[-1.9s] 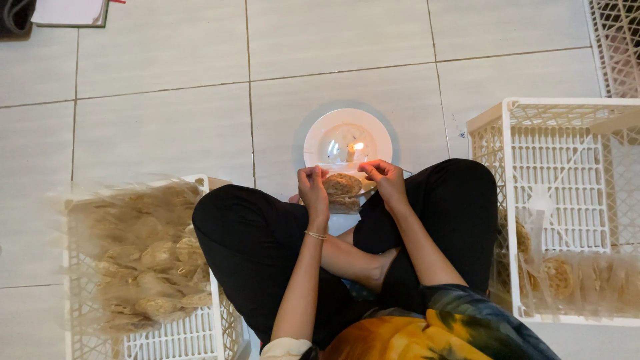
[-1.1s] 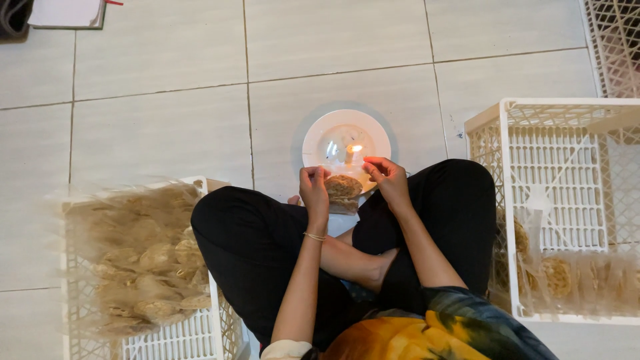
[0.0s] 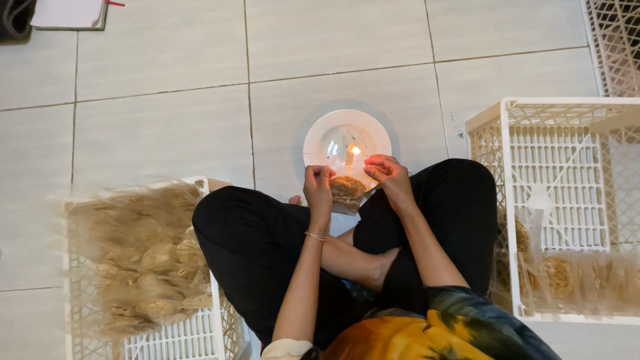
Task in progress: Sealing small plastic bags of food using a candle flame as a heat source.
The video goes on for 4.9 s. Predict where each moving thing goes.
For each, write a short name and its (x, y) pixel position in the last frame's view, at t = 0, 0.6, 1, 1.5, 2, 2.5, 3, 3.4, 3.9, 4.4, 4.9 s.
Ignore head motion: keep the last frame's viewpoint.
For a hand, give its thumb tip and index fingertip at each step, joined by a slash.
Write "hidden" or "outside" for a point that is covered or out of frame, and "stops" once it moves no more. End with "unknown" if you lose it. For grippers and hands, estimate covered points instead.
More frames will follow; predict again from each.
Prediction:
left hand: (325, 167)/(327, 172) (325, 167)/(327, 172) (324, 167)/(327, 172) (324, 166)/(328, 171) (324, 166)/(327, 171) (321, 166)/(322, 171) (316, 166)/(317, 170) stops
right hand: (363, 169)/(366, 161) (369, 167)/(378, 155) (369, 166)/(379, 154) (369, 164)/(376, 155) (365, 165)/(366, 165) (361, 167)/(361, 166) (360, 165)/(357, 169) (359, 159)/(354, 166) (360, 157)/(354, 164) stops

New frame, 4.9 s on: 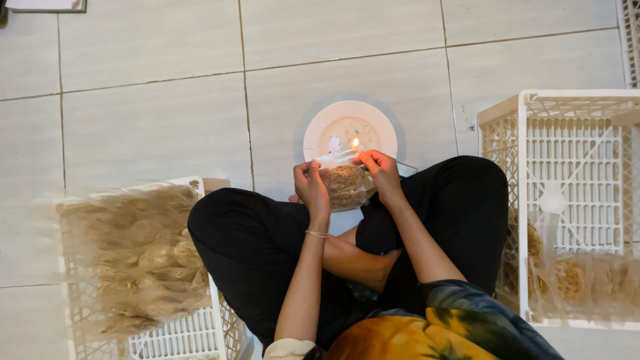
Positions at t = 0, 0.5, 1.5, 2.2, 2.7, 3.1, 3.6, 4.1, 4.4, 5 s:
small clear plastic bag of brown food: (346, 181) (346, 182) (348, 181) (351, 181) (349, 182) (348, 184) (346, 184) (350, 187) (354, 189) (355, 195)
left hand: (312, 161)/(314, 164) (313, 161)/(314, 164) (315, 160)/(319, 164) (318, 157)/(321, 162) (320, 158)/(321, 161) (319, 158)/(320, 160) (318, 159)/(319, 163) (329, 162)/(331, 166) (332, 163)/(333, 168) (334, 168)/(335, 173)
right hand: (360, 153)/(355, 158) (361, 152)/(356, 158) (364, 152)/(358, 157) (368, 151)/(363, 157) (367, 155)/(364, 157) (364, 158)/(364, 158) (361, 169)/(364, 161) (359, 172)/(361, 167) (364, 175)/(364, 166) (371, 177)/(371, 164)

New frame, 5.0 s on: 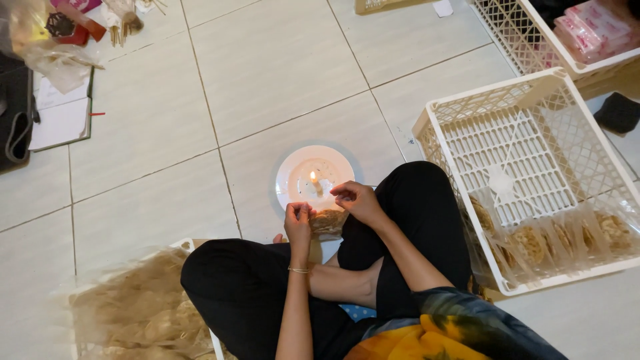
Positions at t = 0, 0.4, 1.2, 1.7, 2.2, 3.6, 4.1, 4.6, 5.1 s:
small clear plastic bag of brown food: (327, 221) (326, 225) (330, 235) (332, 238) (331, 237) (314, 225) stops
left hand: (303, 202)/(305, 206) (303, 206)/(306, 210) (313, 215)/(315, 220) (321, 221)/(314, 215) (315, 219)/(313, 220) (290, 208)/(290, 206) stops
right hand: (336, 203)/(332, 191) (334, 208)/(332, 196) (329, 218)/(328, 217) (330, 222)/(329, 222) (329, 220)/(329, 218) (327, 200)/(326, 203) (331, 198)/(327, 200) (326, 201)/(323, 204) (325, 198)/(322, 203)

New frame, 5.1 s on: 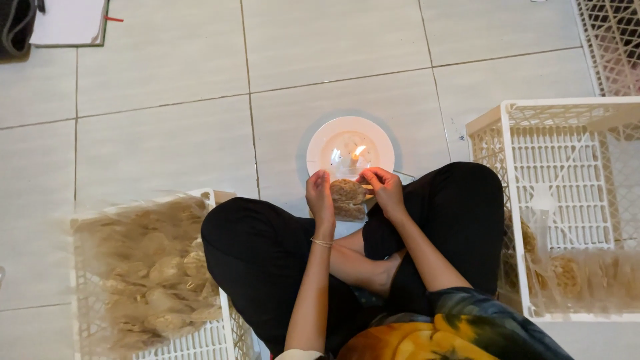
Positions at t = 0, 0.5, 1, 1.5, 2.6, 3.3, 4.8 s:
left hand: (326, 171)/(321, 169) (324, 173)/(326, 173) (323, 173)/(326, 173) (323, 171)/(326, 170) (327, 167)/(330, 167) (330, 167)/(332, 166) (339, 174)/(341, 173)
right hand: (365, 171)/(360, 175) (368, 168)/(363, 172) (368, 167)/(363, 171) (367, 164)/(362, 167) (372, 161)/(366, 164) (375, 161)/(369, 164) (369, 177)/(374, 160)

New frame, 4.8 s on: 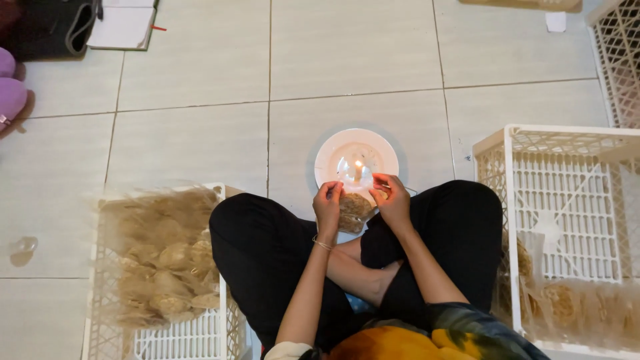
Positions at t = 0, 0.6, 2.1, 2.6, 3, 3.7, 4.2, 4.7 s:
right hand: (368, 190)/(374, 174) (365, 196)/(363, 188) (365, 185)/(367, 177) (372, 183)/(366, 187) (373, 178)/(369, 183) (376, 176)/(372, 180) (378, 175)/(374, 179) (382, 175)/(377, 178)

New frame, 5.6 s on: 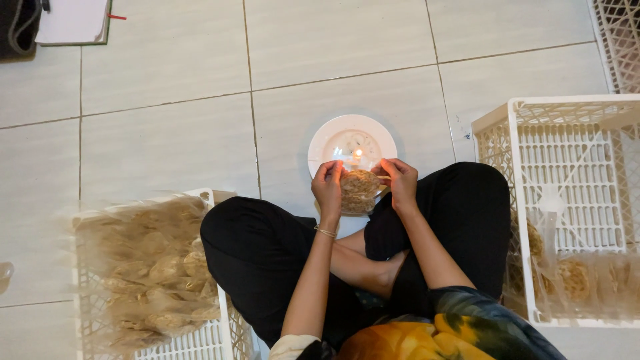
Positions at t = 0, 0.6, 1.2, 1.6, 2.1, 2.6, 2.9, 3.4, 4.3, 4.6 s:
small clear plastic bag of brown food: (358, 188) (357, 193) (361, 200) (365, 202) (362, 201) (363, 201) (360, 201) (360, 197) stops
left hand: (339, 163)/(341, 163) (340, 166)/(343, 167) (355, 173)/(356, 174) (364, 177)/(361, 173) (358, 176)/(357, 175) (358, 176)/(356, 175) (356, 176)/(354, 175) (348, 172)/(348, 171) (343, 166)/(343, 165) (345, 165)/(344, 165)
right hand: (383, 159)/(379, 164) (372, 171)/(373, 170) (369, 181)/(371, 175) (370, 181)/(370, 179) (373, 182)/(367, 168) (373, 180)/(370, 167) (372, 180)/(369, 168) (371, 177)/(373, 170) (376, 167)/(373, 171) (377, 166)/(373, 170)

